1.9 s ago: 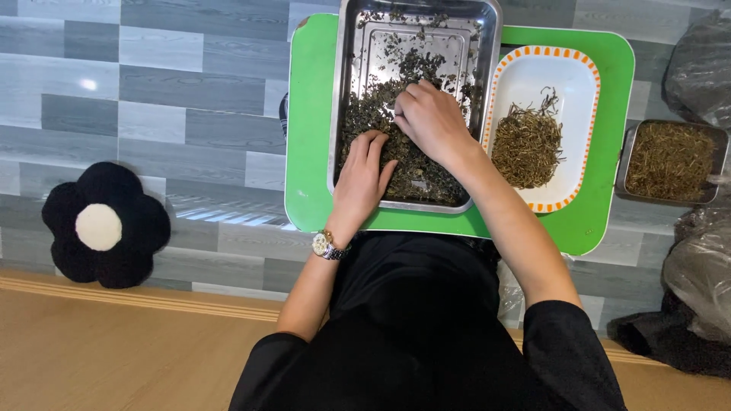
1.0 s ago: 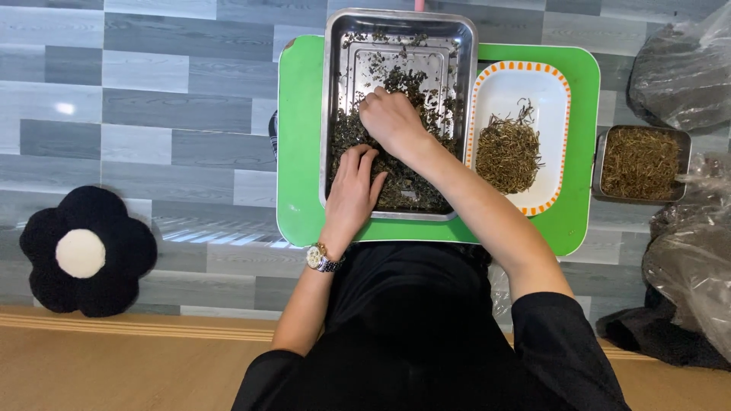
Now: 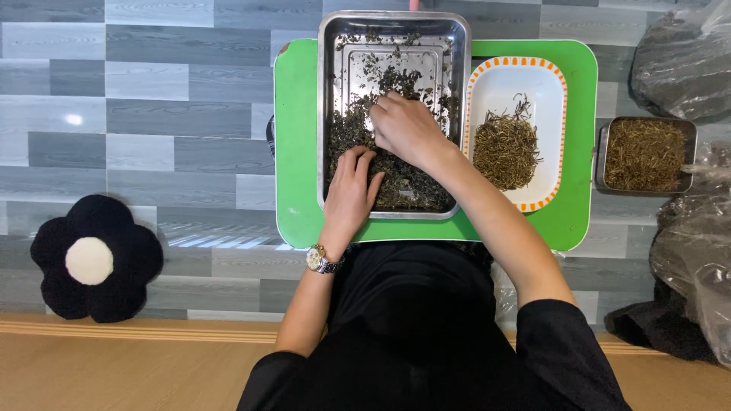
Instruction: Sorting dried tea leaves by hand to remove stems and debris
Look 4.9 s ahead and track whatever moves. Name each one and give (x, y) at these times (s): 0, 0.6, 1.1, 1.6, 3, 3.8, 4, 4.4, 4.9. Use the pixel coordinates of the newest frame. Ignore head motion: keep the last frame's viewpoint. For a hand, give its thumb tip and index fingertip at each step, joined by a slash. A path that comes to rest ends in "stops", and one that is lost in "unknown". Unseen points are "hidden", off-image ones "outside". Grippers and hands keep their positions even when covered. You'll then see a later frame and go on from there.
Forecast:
pile of dark dried tea leaves: (392, 155) (388, 141) (393, 137) (394, 132) (401, 137) (404, 136) (406, 140) (392, 137) (382, 129)
left hand: (381, 173)/(373, 156) (380, 174)/(379, 158) (383, 197)/(375, 159) (386, 173)/(386, 141) (391, 183)/(405, 126) (396, 161)/(391, 137) (390, 193)/(383, 147) (358, 205)/(348, 157) (364, 178)/(375, 150)
right hand: (384, 123)/(383, 123) (414, 159)/(415, 157) (403, 192)/(405, 159) (404, 169)/(400, 142) (425, 186)/(414, 125) (432, 145)/(425, 134) (433, 151)/(428, 139) (433, 176)/(429, 153) (420, 157)/(400, 147)

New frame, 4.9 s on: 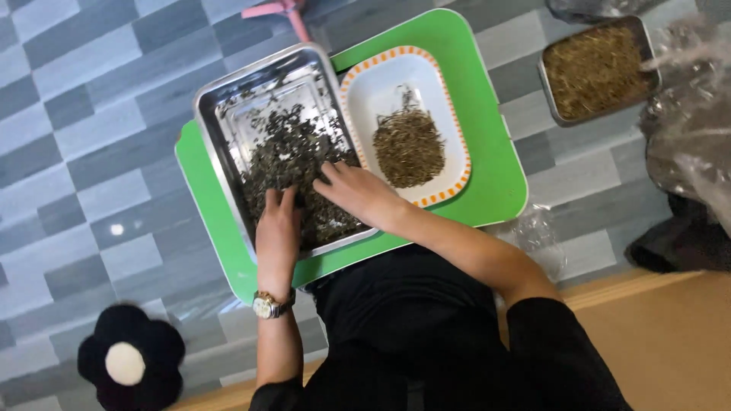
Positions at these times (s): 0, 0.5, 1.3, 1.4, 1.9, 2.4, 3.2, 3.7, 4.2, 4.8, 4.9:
pile of dark dried tea leaves: (296, 171) (301, 170) (298, 174) (296, 177) (293, 177) (296, 181) (301, 187) (310, 181) (312, 181) stops
left hand: (297, 219)/(296, 192) (312, 213)/(298, 184) (308, 213)/(301, 212) (310, 212)/(301, 216) (308, 216)/(270, 192) (296, 213)/(298, 204) (309, 211)/(297, 195) (307, 214)/(292, 198) stops
right hand: (342, 182)/(319, 180) (335, 186)/(316, 180) (326, 194)/(317, 183) (321, 198)/(315, 182) (315, 211)/(302, 193) (323, 207)/(313, 192) (313, 183)/(306, 172) (307, 174)/(302, 158) (309, 162)/(310, 156) stops

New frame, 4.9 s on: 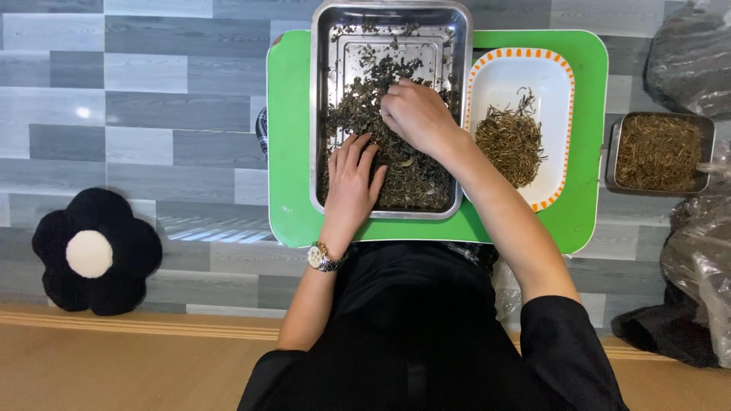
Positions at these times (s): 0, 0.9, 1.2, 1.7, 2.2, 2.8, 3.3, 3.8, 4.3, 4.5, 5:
left hand: (385, 166)/(377, 148) (385, 166)/(377, 147) (385, 165)/(377, 147) (385, 164)/(377, 147) (385, 163)/(377, 146) (383, 163)/(376, 146) (382, 163)/(375, 146) (383, 163)/(376, 146) (386, 150)/(381, 138) (391, 129)/(385, 107) (383, 128)/(387, 115)
right hand: (393, 111)/(397, 116) (379, 124)/(378, 110) (393, 124)/(396, 119) (406, 124)/(407, 121) (380, 124)/(380, 119) (393, 127)/(394, 130) (428, 151)/(432, 156) (422, 165)/(426, 165) (449, 172)/(461, 174) stops

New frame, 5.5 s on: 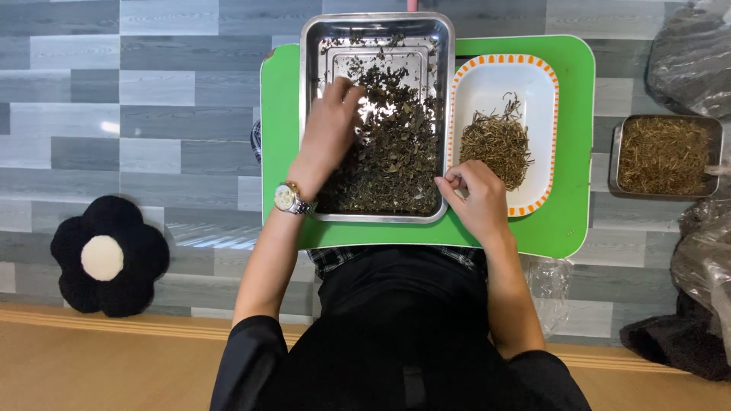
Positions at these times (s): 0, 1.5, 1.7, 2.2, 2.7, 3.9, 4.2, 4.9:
left hand: (354, 114)/(363, 99) (387, 135)/(387, 125) (386, 136)/(383, 129) (381, 130)/(379, 127) (424, 179)/(428, 173) (440, 176)/(441, 181) (443, 180)/(443, 178) (385, 94)/(382, 84)
right hand: (440, 176)/(450, 182) (440, 178)/(450, 182) (440, 177)/(451, 182) (440, 177)/(450, 182) (440, 179)/(445, 179) (437, 189)/(450, 184) (450, 178)/(452, 180) (464, 170)/(466, 165)

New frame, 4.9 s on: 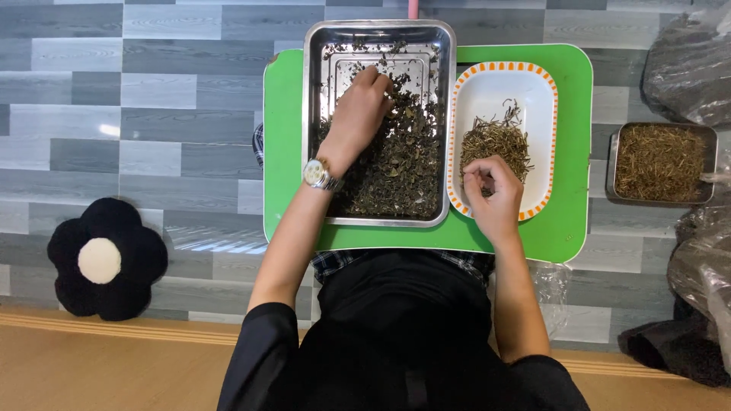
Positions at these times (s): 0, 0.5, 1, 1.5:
left hand: (387, 101)/(384, 91) (386, 114)/(384, 107) (388, 142)/(373, 134) (402, 163)/(413, 122)
right hand: (465, 176)/(467, 171) (461, 176)/(460, 175) (459, 175)/(459, 173) (451, 181)/(453, 179)

